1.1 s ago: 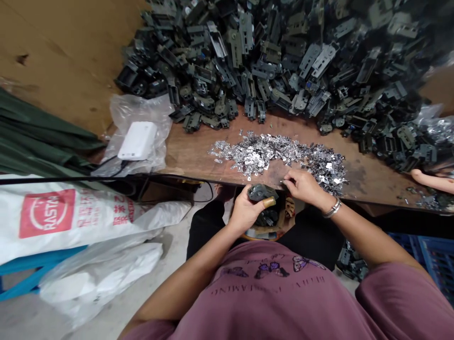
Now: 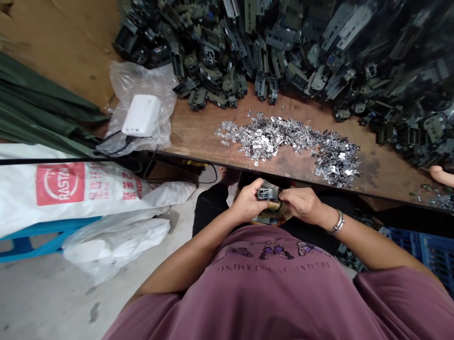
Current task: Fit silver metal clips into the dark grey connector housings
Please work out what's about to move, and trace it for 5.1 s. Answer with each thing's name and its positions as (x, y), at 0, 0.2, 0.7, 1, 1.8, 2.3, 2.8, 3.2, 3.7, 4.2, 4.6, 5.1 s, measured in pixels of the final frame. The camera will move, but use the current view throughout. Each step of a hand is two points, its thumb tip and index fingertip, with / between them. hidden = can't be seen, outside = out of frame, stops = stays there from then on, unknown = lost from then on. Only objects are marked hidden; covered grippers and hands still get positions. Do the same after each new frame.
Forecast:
dark grey connector housing: (268, 194) (265, 192) (267, 195) (262, 193) (270, 181) (267, 186) (258, 187) (246, 200) (257, 200) hidden hidden hidden
dark grey connector housing: hidden hidden hidden hidden hidden hidden hidden hidden hidden (299, 87) (266, 178) (269, 185)
left hand: (276, 204)/(272, 193) (274, 202)/(268, 191) (276, 210)/(271, 188) (267, 187)/(269, 181) (275, 189)/(275, 176) (277, 194)/(270, 185) (269, 187)/(262, 194) (242, 176)/(251, 182) (262, 186)/(256, 194) (277, 186)/(275, 190) (281, 184)/(273, 182) (285, 191)/(277, 189)
right hand: (288, 199)/(277, 201) (291, 199)/(280, 197) (281, 187)/(276, 181) (278, 167)/(271, 167) (280, 178)/(283, 178) (277, 183)/(271, 186) (280, 189)/(275, 184) (283, 185)/(280, 184) (308, 111)/(309, 96) (301, 94)/(296, 96) (300, 170)/(292, 169) (309, 160)/(310, 162)

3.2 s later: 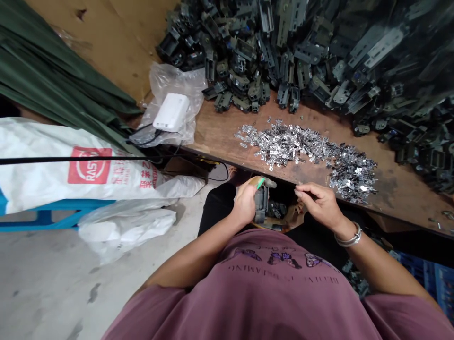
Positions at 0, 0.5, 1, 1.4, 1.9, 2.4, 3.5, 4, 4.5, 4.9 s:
dark grey connector housing: hidden hidden (322, 100) (282, 184) (284, 191) (289, 189) (283, 205) (284, 204) (282, 199) (274, 195)
silver metal clip: hidden hidden hidden hidden hidden (308, 179) (295, 206) hidden hidden hidden
left hand: (260, 179)/(267, 186) (274, 191)/(267, 198) (291, 193)/(288, 196) (297, 191)/(288, 189) (300, 200)/(290, 196) (303, 198)/(292, 190) (292, 217)/(288, 203) (295, 220)/(286, 198) (289, 196)/(289, 188) (281, 182)/(280, 181)
right hand: (298, 193)/(295, 192) (328, 123)/(331, 109) (323, 106)/(318, 108) (315, 180)/(307, 178) (324, 171)/(324, 173) (312, 181)/(311, 184) (302, 208)/(296, 210) (299, 198)/(294, 194) (304, 164)/(301, 160) (306, 173)/(306, 171)

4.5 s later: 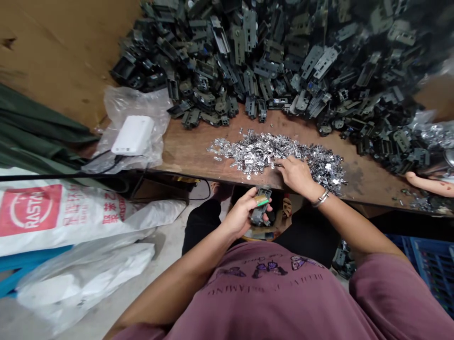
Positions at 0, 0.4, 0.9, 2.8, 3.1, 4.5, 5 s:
dark grey connector housing: (260, 206) (253, 203) (260, 198) (233, 222) (245, 221) hidden hidden
silver metal clip: hidden (279, 173) (269, 189) hidden hidden hidden hidden
left hand: (265, 202)/(267, 194) (257, 190)/(257, 189) (264, 205)/(264, 190) (241, 200)/(245, 208) (252, 203)/(249, 214) unknown
right hand: (279, 168)/(276, 165) (283, 176)/(283, 175) (270, 191)/(272, 190) (290, 161)/(288, 159) (279, 128)/(276, 130) (398, 214)/(388, 215) (351, 203)/(353, 189)

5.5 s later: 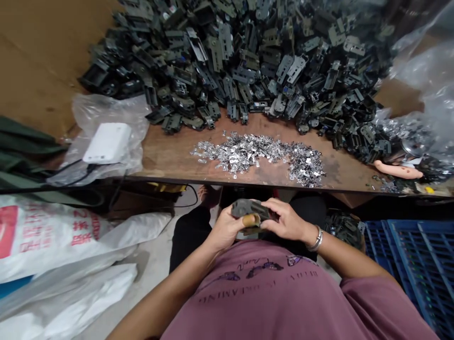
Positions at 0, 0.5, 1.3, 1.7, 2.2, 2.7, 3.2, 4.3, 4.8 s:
dark grey connector housing: (250, 210) (245, 202) (255, 196) (249, 206) (246, 206) (246, 209) (243, 208) (245, 202) (246, 204)
silver metal clip: hidden hidden (267, 189) (261, 203) hidden hidden hidden hidden hidden
left hand: (255, 218)/(253, 205) (258, 207)/(252, 207) (265, 203)/(259, 191) (261, 215)/(254, 205) (257, 215)/(248, 206) (259, 217)/(249, 204) (242, 207)/(248, 194) (254, 208)/(249, 200) (255, 211)/(248, 206)
right hand: (265, 217)/(261, 205) (289, 171)/(291, 174) (272, 193)/(269, 196) (270, 207)/(262, 210) (271, 211)/(259, 207) (259, 203)/(257, 200) (257, 178)/(252, 178) (252, 200)/(247, 201) (255, 204)/(247, 205)

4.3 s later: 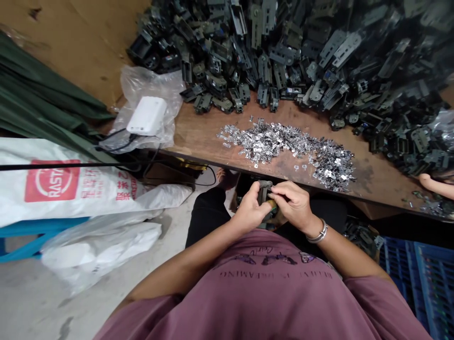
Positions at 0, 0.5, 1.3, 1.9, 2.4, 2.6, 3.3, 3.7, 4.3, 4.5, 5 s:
dark grey connector housing: (265, 194) (266, 196) (244, 193) (239, 206) hidden hidden hidden hidden hidden hidden hidden
dark grey connector housing: (274, 98) (274, 98) (274, 98) (274, 98) (273, 97) (266, 112) (267, 179) (272, 184) (263, 190) (264, 190) (264, 196)
silver metal clip: hidden hidden hidden hidden hidden hidden hidden (285, 180) (274, 187) (276, 188) (276, 194)
left hand: (273, 202)/(270, 192) (274, 205)/(268, 199) (255, 192)/(252, 192) (252, 196)/(248, 200) (268, 194)/(262, 196) (263, 180)/(255, 171) (281, 188)/(270, 183) (279, 194)/(276, 181) (269, 199)/(268, 188) (271, 201)/(266, 191) (270, 206)/(267, 193)
right hand: (273, 194)/(268, 194) (275, 198)/(268, 198) (280, 202)/(276, 200) (288, 154)/(286, 154) (271, 111)/(274, 99) (264, 127)/(266, 119) (296, 167)/(295, 170) (288, 185)/(284, 187) (281, 192)/(275, 193) (280, 192)/(275, 192) (283, 197)/(277, 198)

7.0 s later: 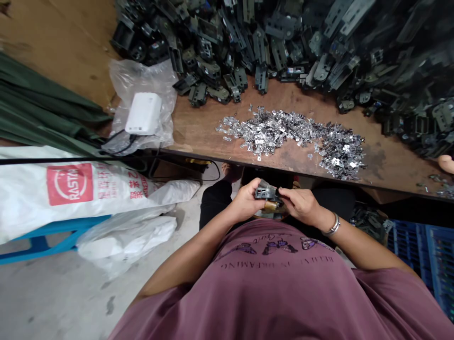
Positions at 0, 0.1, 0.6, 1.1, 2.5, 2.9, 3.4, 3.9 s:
dark grey connector housing: (267, 193) (267, 192) (265, 192) (258, 190) (278, 175) (286, 173) (277, 175) (277, 178)
left hand: (273, 204)/(268, 194) (274, 203)/(268, 192) (275, 199)/(267, 187) (262, 184)/(264, 181) (284, 182)/(286, 168) (277, 187)/(289, 182) (283, 172)/(297, 170) (280, 172)/(288, 171)
right hand: (283, 198)/(275, 192) (285, 200)/(275, 193) (278, 187)/(274, 183) (272, 171)/(265, 168) (293, 165)/(299, 159) (297, 170)/(300, 164) (303, 165)/(303, 161) (298, 166)/(300, 164)

